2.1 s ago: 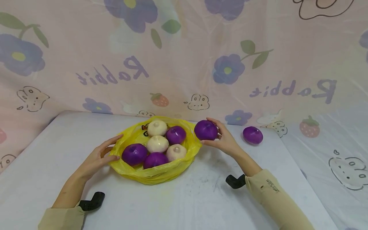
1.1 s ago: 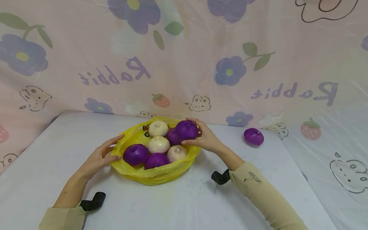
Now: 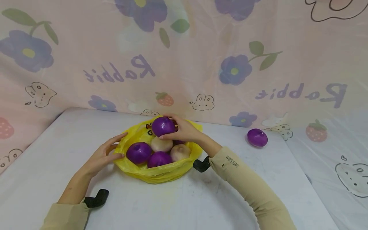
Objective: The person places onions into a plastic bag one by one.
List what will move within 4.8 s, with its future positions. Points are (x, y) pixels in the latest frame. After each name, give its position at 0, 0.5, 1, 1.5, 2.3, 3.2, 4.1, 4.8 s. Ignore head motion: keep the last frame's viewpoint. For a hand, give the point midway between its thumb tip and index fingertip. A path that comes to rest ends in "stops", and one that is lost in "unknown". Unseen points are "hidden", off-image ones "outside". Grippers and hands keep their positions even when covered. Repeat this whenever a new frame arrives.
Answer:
purple onion: (163, 127) (152, 128) (144, 132) stops
right hand: (163, 126) (152, 128) (145, 131) (143, 130) (149, 134) (167, 134) (185, 134) (198, 135)

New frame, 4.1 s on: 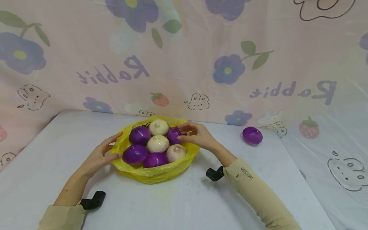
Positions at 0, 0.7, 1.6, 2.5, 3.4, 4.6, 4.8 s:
right hand: (180, 134) (193, 134) (213, 134) (239, 129) (252, 129) (255, 132) (254, 132)

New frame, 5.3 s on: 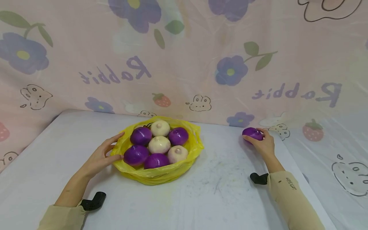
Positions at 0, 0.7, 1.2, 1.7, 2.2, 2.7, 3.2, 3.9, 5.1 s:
purple onion: (252, 135) (246, 133) (240, 133) (234, 133) (227, 132) (217, 128) (203, 127) (183, 132) (170, 141)
right hand: (255, 132) (247, 130) (240, 130) (233, 131) (226, 130) (216, 126) (202, 125) (184, 130) (171, 142)

